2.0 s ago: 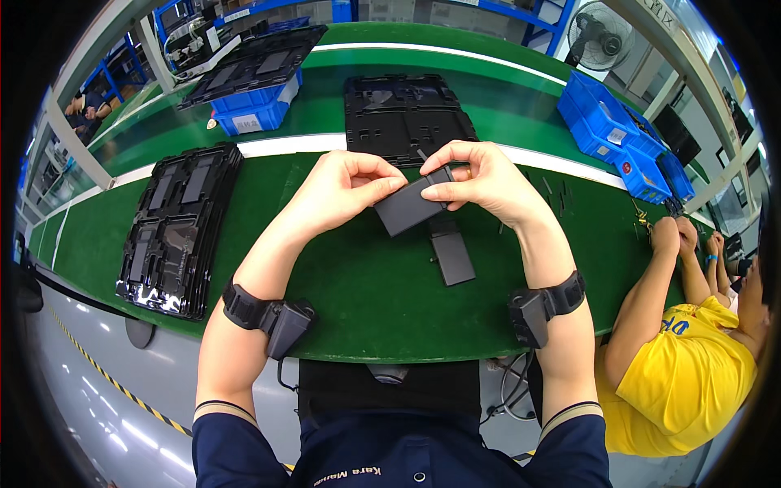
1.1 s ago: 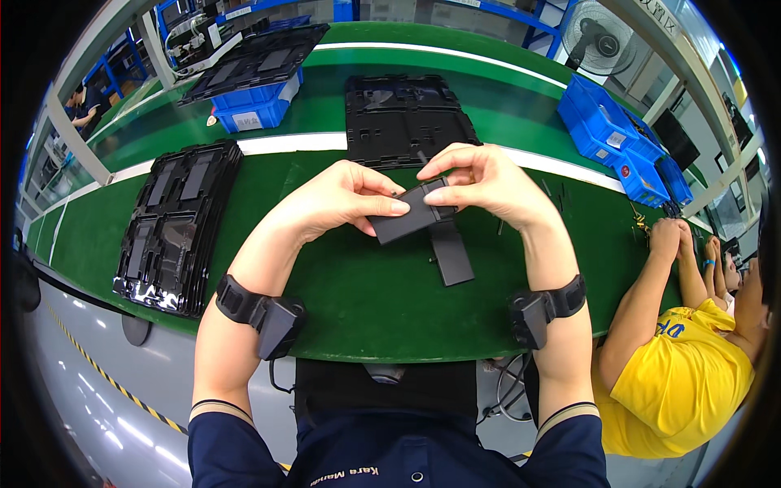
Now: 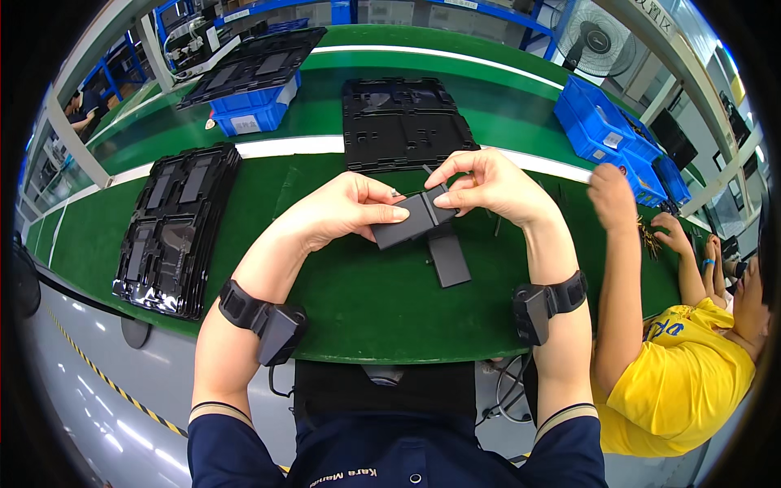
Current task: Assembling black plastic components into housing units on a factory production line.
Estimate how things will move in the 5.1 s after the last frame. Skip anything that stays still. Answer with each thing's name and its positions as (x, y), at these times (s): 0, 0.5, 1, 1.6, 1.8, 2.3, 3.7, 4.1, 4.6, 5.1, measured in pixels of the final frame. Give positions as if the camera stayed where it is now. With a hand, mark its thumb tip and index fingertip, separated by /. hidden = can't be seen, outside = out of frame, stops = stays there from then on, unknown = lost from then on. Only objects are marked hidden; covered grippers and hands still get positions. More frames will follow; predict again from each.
black rectangular battery pack: (414, 216) (398, 213) (179, 252) (175, 257) stops
black molded plastic tray: (405, 122) (405, 122) (405, 122) (405, 122) (405, 122) (405, 122) (405, 122) (401, 121) (413, 121) (416, 38)
small thin black strip: (427, 170) (424, 169) (421, 169) (419, 171) (419, 172) (418, 176) hidden (485, 126) hidden hidden
left hand: (407, 215)/(409, 213) (391, 213)/(394, 207) (171, 252)/(147, 225) (172, 276)/(166, 256) (172, 276)/(163, 258) (170, 272)/(161, 256) (155, 278)/(132, 248) (368, 130)/(348, 133) (390, 112)/(374, 116) (364, 63)/(346, 43)
right hand: (443, 208)/(432, 189) (418, 205)/(407, 180) (427, 168)/(419, 162) (429, 179)/(424, 171) (428, 182)/(423, 174) (429, 185)/(424, 178) (460, 133)/(459, 134) (450, 146)/(478, 129) (469, 142)/(488, 135) (520, 125)/(516, 135)

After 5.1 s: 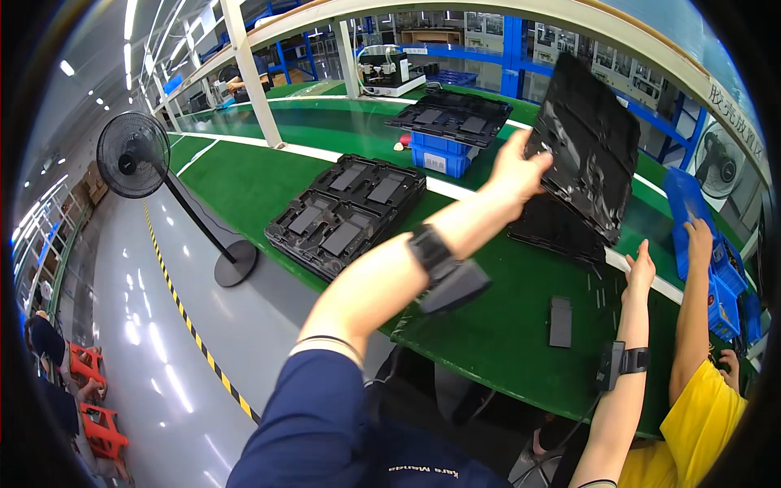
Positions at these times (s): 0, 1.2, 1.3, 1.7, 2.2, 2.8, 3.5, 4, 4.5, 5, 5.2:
black rectangular battery pack: (560, 322) (560, 322) (560, 322) (560, 322) (560, 322) (559, 340) (564, 267) (549, 255) (530, 239) (527, 225) (544, 239)
black molded plastic tray: (587, 146) (355, 208) (353, 208) (357, 207) (367, 207) stops
small thin black strip: hidden hidden hidden (636, 222) (603, 235) (590, 264) (575, 265) (565, 266) (531, 269) (554, 281) (564, 286)
left hand: (553, 158)/(540, 135) (338, 264)/(338, 220) (355, 281)/(358, 237) (355, 280)/(363, 239) (527, 311)/(535, 276) (552, 346)/(566, 305) (563, 272)/(560, 247) (544, 262)/(543, 256) (527, 246)/(525, 238) (525, 226)/(523, 225) (537, 241)/(538, 235)
right hand: (643, 239)/(638, 248) (614, 239)/(619, 228) (618, 236)/(618, 227) (628, 231)/(627, 223) (603, 248)/(604, 237) (585, 272)/(585, 277) (568, 271)/(568, 274) (581, 278)/(578, 270) (545, 281)/(554, 275) (553, 266)/(551, 258) (585, 244)/(586, 236)

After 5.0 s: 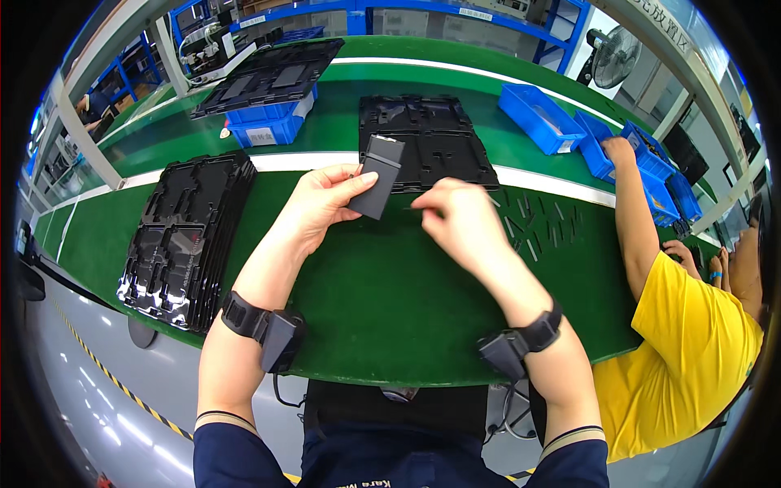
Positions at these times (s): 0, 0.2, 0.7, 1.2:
black rectangular battery pack: (376, 177) (403, 189) (420, 207) (426, 233)
left hand: (376, 177)/(375, 175) (397, 193)/(397, 183) (413, 215)/(415, 197) (422, 232)/(423, 219)
right hand: (431, 212)/(425, 203) (464, 178)/(463, 167) (452, 178)/(447, 178) (458, 199)/(458, 209)

